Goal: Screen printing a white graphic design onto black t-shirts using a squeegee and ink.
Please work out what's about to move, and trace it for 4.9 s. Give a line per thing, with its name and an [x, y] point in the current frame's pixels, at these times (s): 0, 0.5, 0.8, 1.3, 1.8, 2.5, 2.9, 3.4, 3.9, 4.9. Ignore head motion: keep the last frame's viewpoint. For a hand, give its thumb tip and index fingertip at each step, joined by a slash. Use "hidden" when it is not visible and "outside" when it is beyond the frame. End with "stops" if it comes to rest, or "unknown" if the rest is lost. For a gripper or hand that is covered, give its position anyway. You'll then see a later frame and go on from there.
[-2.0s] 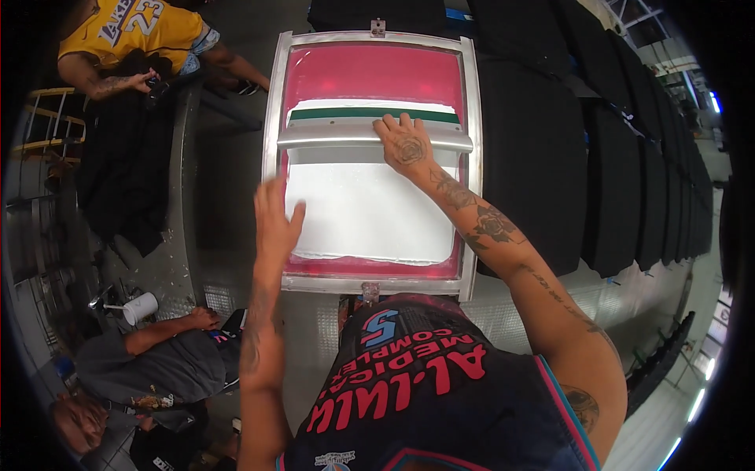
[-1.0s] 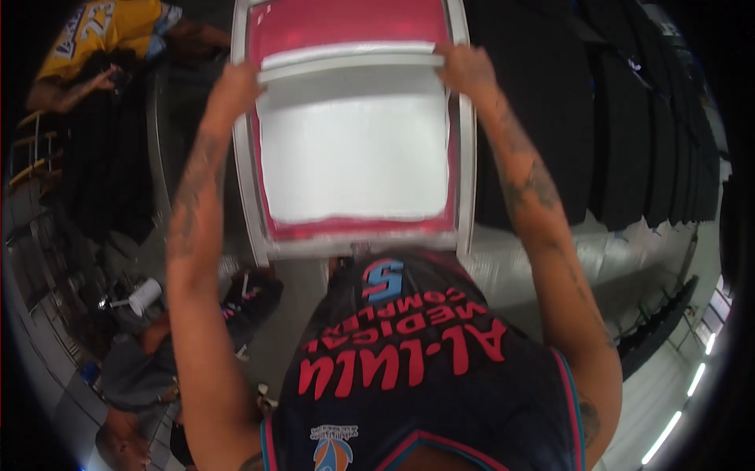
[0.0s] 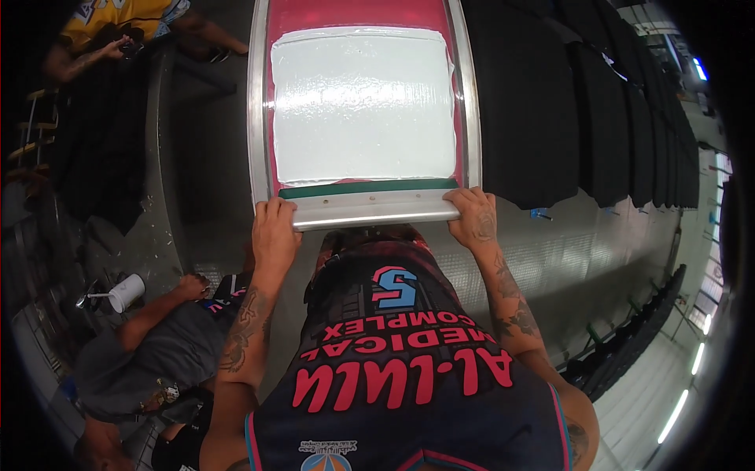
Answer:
aluminum squeegee with green blade: [372, 205] [370, 206] [370, 208] [371, 202] [359, 41] [370, 199] [363, 55] [371, 199] [369, 116] [358, 8]
left hand: [291, 228]/[293, 207] [289, 225]/[292, 208] [290, 225]/[293, 209] [289, 223]/[293, 207] [284, 57]/[278, 48] [287, 221]/[291, 205] [282, 66]/[280, 60] [284, 210]/[289, 200] [285, 134]/[287, 123] [326, 106]/[315, 99]
right hand: [455, 215]/[448, 197] [455, 216]/[447, 199] [458, 214]/[448, 199] [459, 212]/[449, 195] [434, 52]/[435, 41] [453, 208]/[447, 192] [438, 64]/[437, 51] [454, 198]/[448, 186] [452, 128]/[446, 115] [393, 13]/outside

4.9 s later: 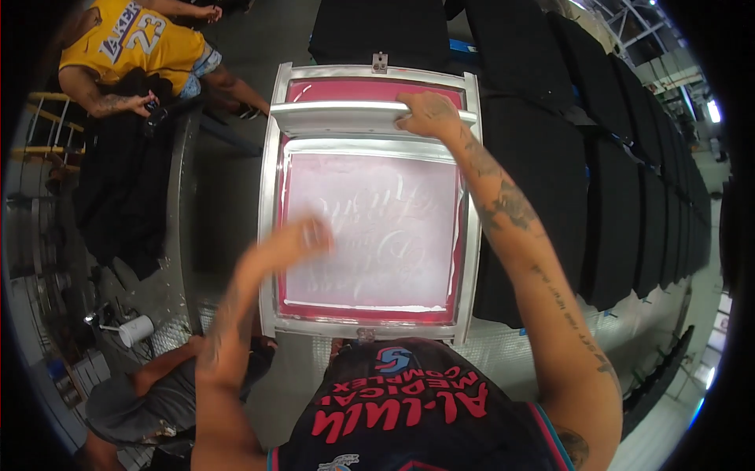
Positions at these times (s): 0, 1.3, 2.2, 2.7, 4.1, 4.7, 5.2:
aluminum squeegee with green blade: [373, 117] [364, 312] [364, 253] [364, 318] [363, 312] [376, 131] [370, 130]
left hand: [328, 240]/[320, 226] [375, 332]/[374, 338] [295, 263]/[300, 243] [295, 325]/[300, 312] [290, 309]/[293, 301] [302, 137]/[295, 122] [313, 207]/[310, 188]
right hand: [407, 127]/[404, 106] [399, 322]/[385, 312] [401, 262]/[395, 246] [435, 326]/[436, 316] [432, 321]/[436, 313] [442, 143]/[445, 125] [401, 140]/[403, 121]

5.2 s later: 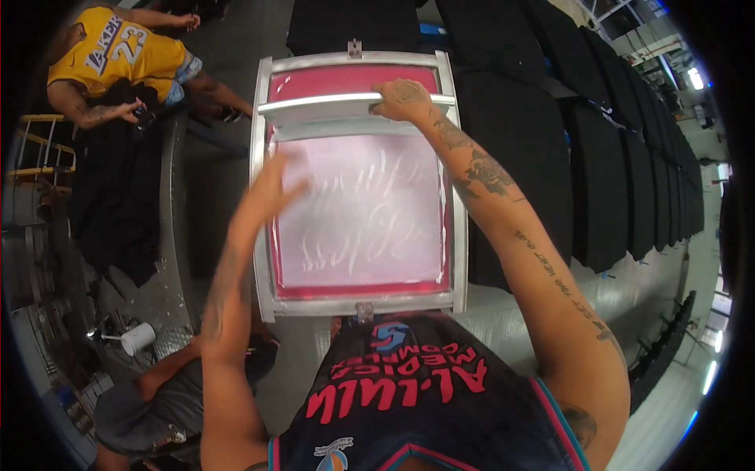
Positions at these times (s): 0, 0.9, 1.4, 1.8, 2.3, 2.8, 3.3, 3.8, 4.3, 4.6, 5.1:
aluminum squeegee with green blade: [355, 112] [360, 126] [365, 294] [394, 220] [464, 205] [570, 218] [569, 201] [570, 207] [521, 151] [529, 239] [523, 280]
metal-framed pink printing screen: [359, 183] [357, 192] [357, 190] [350, 205] [371, 197] [516, 205] [516, 196] [512, 197] [514, 190] stops
left hand: [306, 185]/[301, 167] [368, 324]/[373, 336] [378, 319]/[377, 330] [322, 304]/[322, 304] [256, 277]/[262, 276] [408, 273]/[403, 276] [413, 253]/[407, 260] [416, 257]/[409, 265] [456, 218]/[444, 194] [474, 254]/[486, 235] [465, 293]/[475, 276]
right hand: [385, 119]/[385, 102] [382, 130]/[375, 111] [402, 301]/[389, 289] [428, 253]/[439, 237] [476, 219]/[469, 212] [578, 232]/[570, 220] [577, 208]/[569, 200] [577, 215]/[569, 209] [540, 160]/[535, 145] [565, 246]/[565, 233] [562, 279]/[561, 268]

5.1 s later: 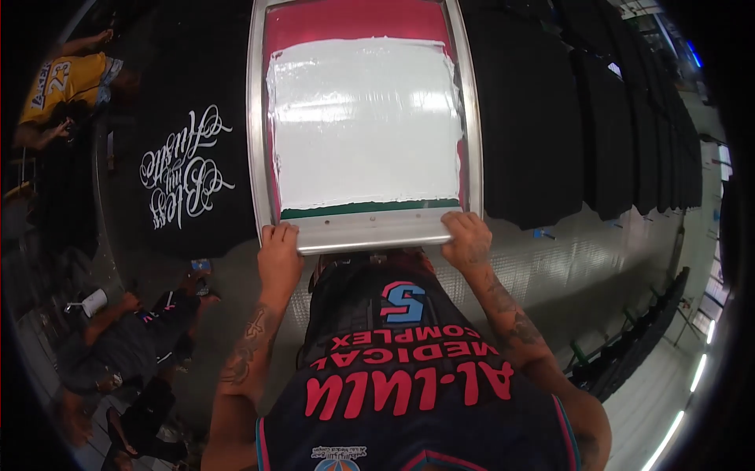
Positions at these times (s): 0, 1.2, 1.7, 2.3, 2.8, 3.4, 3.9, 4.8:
aluminum squeegee with green blade: [372, 227] [361, 55] [372, 221] [364, 40] [364, 37] [360, 45] [373, 227] [364, 157]
left hand: [289, 242]/[295, 222] [281, 72]/[277, 62] [293, 239]/[296, 224] [289, 56]/[283, 45] [305, 107]/[299, 93] [381, 252]/[383, 266] [393, 247]/[391, 260] [285, 180]/[281, 155]
right hand: [452, 229]/[447, 213] [427, 66]/[436, 53] [454, 226]/[448, 214] [435, 49]/[438, 35] [387, 42]/[383, 25] [385, 46]/[371, 31] [409, 236]/[395, 223] [404, 160]/[395, 143]

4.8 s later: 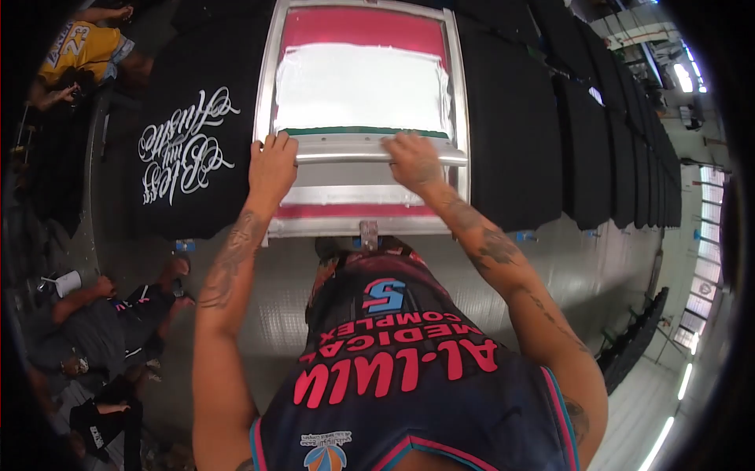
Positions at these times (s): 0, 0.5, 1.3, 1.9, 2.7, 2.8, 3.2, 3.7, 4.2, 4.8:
aluminum squeegee with green blade: [366, 146] [366, 218] [366, 210] [371, 54] [373, 49] [372, 44] [369, 46] [369, 200] [442, 123] [525, 151]
metal-framed pink printing screen: [362, 117] [362, 117] [362, 117] [362, 117] [362, 117] [366, 109] [360, 118] [360, 105] [363, 117] [463, 133]
left hand: [288, 160]/[289, 133] [287, 231]/[295, 213] [283, 210]/[291, 197] [302, 55]/[298, 50] [354, 257]/[349, 275] [364, 255]/[362, 270] [372, 254]/[369, 260] [377, 245]/[375, 249] [264, 191]/[253, 187] [322, 194]/[318, 201]
right hand: [401, 155]/[395, 138] [438, 228]/[435, 214] [445, 214]/[442, 203] [433, 74]/[434, 64] [398, 54]/[396, 42] [397, 50]/[394, 38] [388, 54]/[383, 42] [401, 208]/[389, 196] [454, 141]/[460, 141] [536, 162]/[527, 152]

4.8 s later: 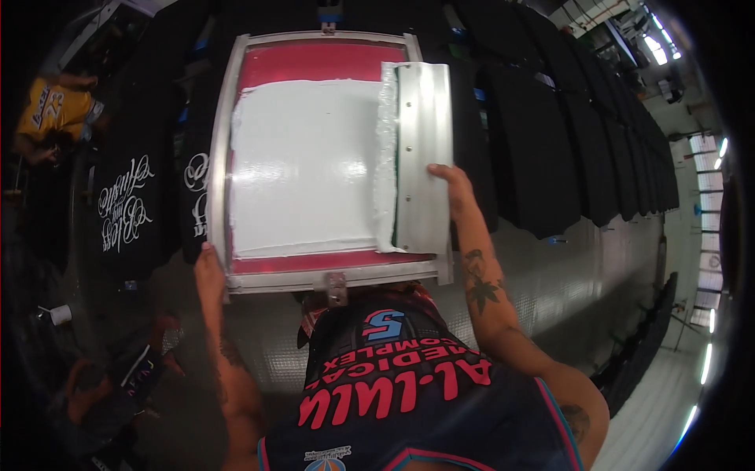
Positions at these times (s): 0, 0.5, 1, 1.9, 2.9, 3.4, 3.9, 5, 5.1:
aluminum squeegee with green blade: [419, 158] [491, 151] [491, 155] [414, 115] [426, 198] [428, 182] [418, 130] [417, 135] [412, 107]
metal-framed pink printing screen: [330, 159] [426, 158] [422, 155] [416, 150] stops
left hand: [206, 244]/[215, 250] [308, 224]/[308, 233] [309, 212]/[309, 224] [335, 172]/[321, 145] [351, 211]/[356, 196] [351, 184]/[350, 173] [347, 136]/[348, 130] [346, 137]/[346, 133] [344, 107]/[343, 103]
right hand: [429, 168]/[427, 158] [504, 158]/[496, 153] [501, 150]/[489, 150] [432, 120]/[425, 110] [484, 206]/[481, 193] [484, 183]/[485, 171] [469, 137]/[472, 132] [471, 143]/[471, 137] [461, 117]/[466, 111]

